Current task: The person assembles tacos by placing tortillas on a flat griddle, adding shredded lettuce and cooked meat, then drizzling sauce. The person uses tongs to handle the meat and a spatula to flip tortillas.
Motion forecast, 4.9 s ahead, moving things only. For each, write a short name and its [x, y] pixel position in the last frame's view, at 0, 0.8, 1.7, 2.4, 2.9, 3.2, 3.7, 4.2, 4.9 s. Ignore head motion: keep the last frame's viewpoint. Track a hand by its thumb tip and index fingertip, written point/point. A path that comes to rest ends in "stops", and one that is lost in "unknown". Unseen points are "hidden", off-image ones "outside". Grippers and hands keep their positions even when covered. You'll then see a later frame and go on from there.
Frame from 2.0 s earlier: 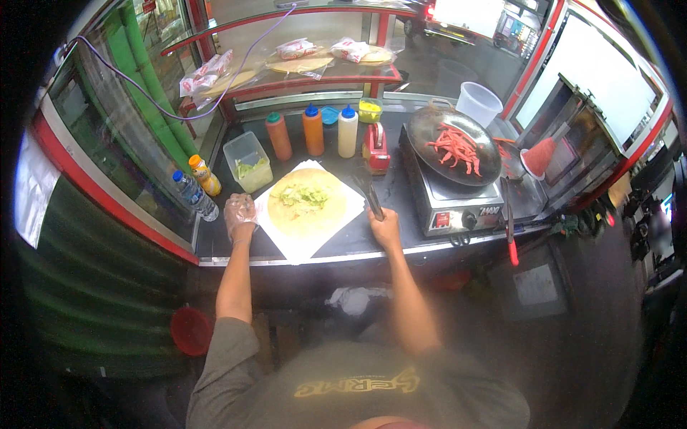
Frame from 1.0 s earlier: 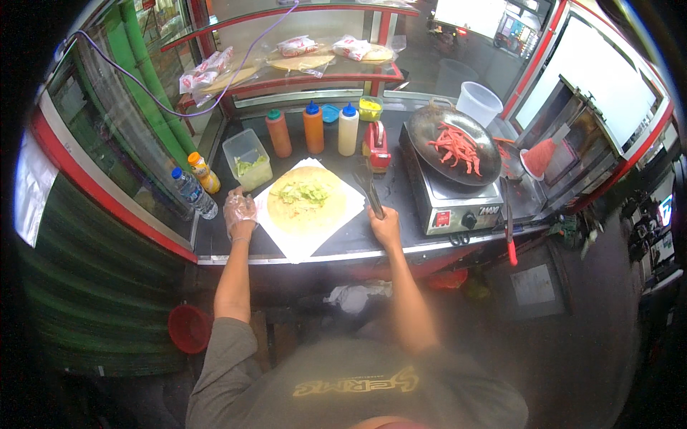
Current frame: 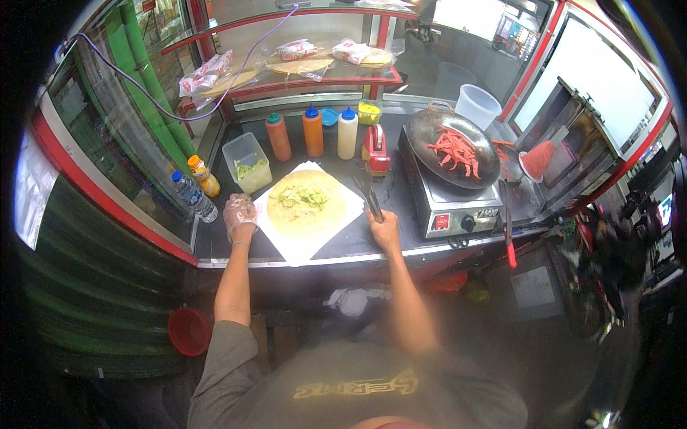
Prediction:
metal tongs: [370, 199] [371, 200] [367, 203] [425, 152] [488, 152] [482, 165] [481, 153] stops
left hand: [250, 204]/[246, 201] [250, 200]/[246, 199] [249, 201]/[245, 200] [241, 206]/[239, 207] [225, 211]/[217, 210] [223, 210]/[216, 211] [221, 216]/[214, 218] stops
right hand: [368, 209]/[377, 222] [368, 209]/[375, 219] [367, 213]/[373, 220] [428, 171]/[435, 148] [499, 166]/[500, 152] [500, 180]/[497, 165] [499, 176]/[496, 160] [491, 169]/[488, 154] [493, 173]/[490, 156]

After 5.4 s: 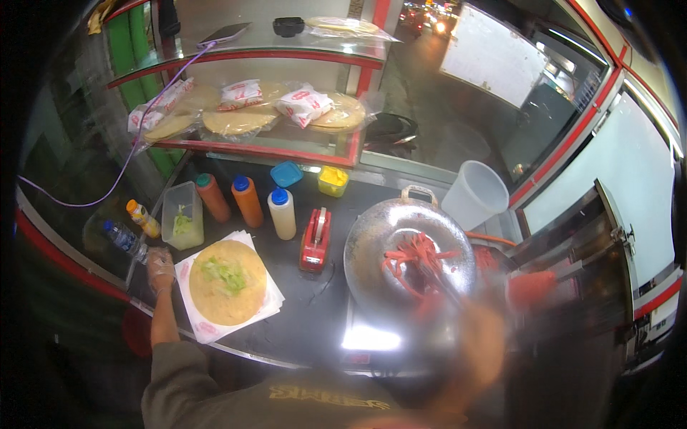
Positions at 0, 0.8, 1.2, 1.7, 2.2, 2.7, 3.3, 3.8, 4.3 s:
metal tongs: [442, 282] [438, 305] [438, 280] [436, 287] [445, 290] [443, 299] [439, 311] [445, 291] [438, 288]
pile of red meat strips: [419, 263] [413, 267] [418, 270] [415, 271] stops
right hand: [460, 314]/[467, 291] [462, 331]/[461, 308] [461, 310]/[463, 284] [457, 308]/[458, 282] [461, 325]/[467, 299] [467, 336]/[471, 313] [465, 338]/[468, 315] [462, 324]/[467, 300] [458, 314]/[461, 292]

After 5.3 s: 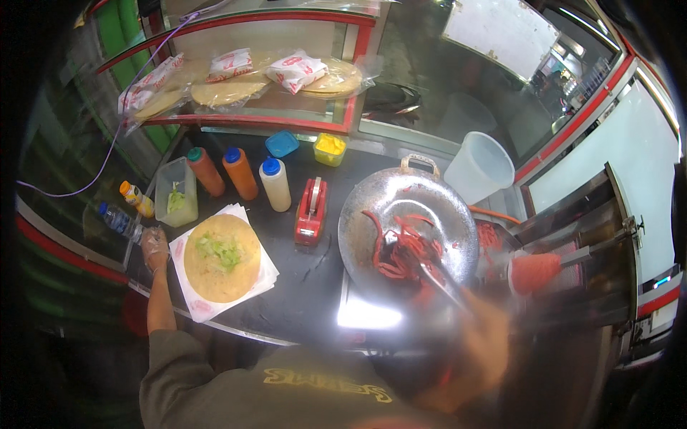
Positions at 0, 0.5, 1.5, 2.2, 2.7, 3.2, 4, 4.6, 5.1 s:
metal tongs: [439, 280] [444, 288] [446, 268] [443, 264] [447, 274] [380, 308] [324, 270] [334, 268] [330, 270]
left hand: [159, 231]/[155, 231] [159, 230]/[155, 232] [158, 230]/[155, 232] [160, 227]/[157, 230] [162, 226]/[158, 229] [166, 224]/[164, 228] [170, 225]/[166, 221] [170, 226]/[163, 216] [173, 222]/[170, 218]
right hand: [461, 312]/[468, 286] [466, 327]/[469, 302] [465, 310]/[470, 286] [458, 295]/[465, 270] [456, 297]/[467, 273] [334, 335]/[335, 336] [292, 285]/[293, 292] [312, 276]/[299, 275] [300, 276]/[297, 278]

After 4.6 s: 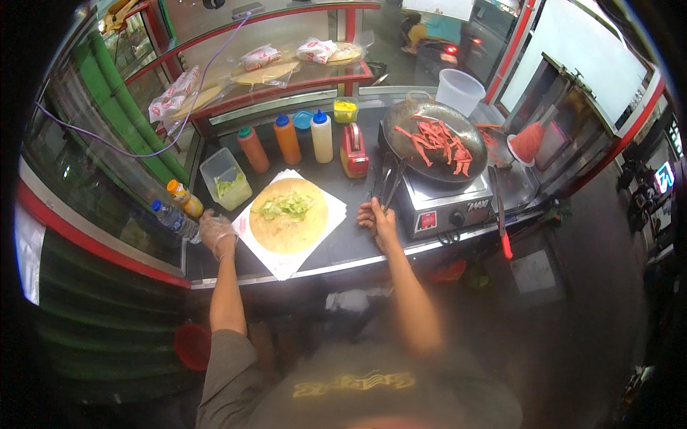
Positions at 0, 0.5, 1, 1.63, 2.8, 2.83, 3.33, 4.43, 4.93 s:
metal tongs: [388, 186] [385, 187] [385, 185] [383, 184] [383, 184] [383, 184] [384, 184] [468, 162] [458, 143]
pile of red meat strips: [439, 143] [439, 143] [439, 143] [439, 143] [439, 143] [439, 143] [439, 143] [436, 141] [427, 130]
left hand: [221, 217]/[211, 211] [222, 216]/[217, 214] [223, 216]/[217, 215] [222, 215]/[215, 211] [219, 214]/[214, 209] [220, 215]/[215, 210] [223, 217]/[217, 213] [213, 222]/[213, 221] [206, 231]/[201, 228]
right hand: [373, 198]/[359, 206] [363, 201]/[359, 208] [361, 202]/[359, 208] [360, 203]/[359, 208] [360, 203]/[359, 208] [360, 203]/[359, 208] [360, 204]/[359, 208] [480, 173]/[480, 163] [469, 149]/[467, 136]

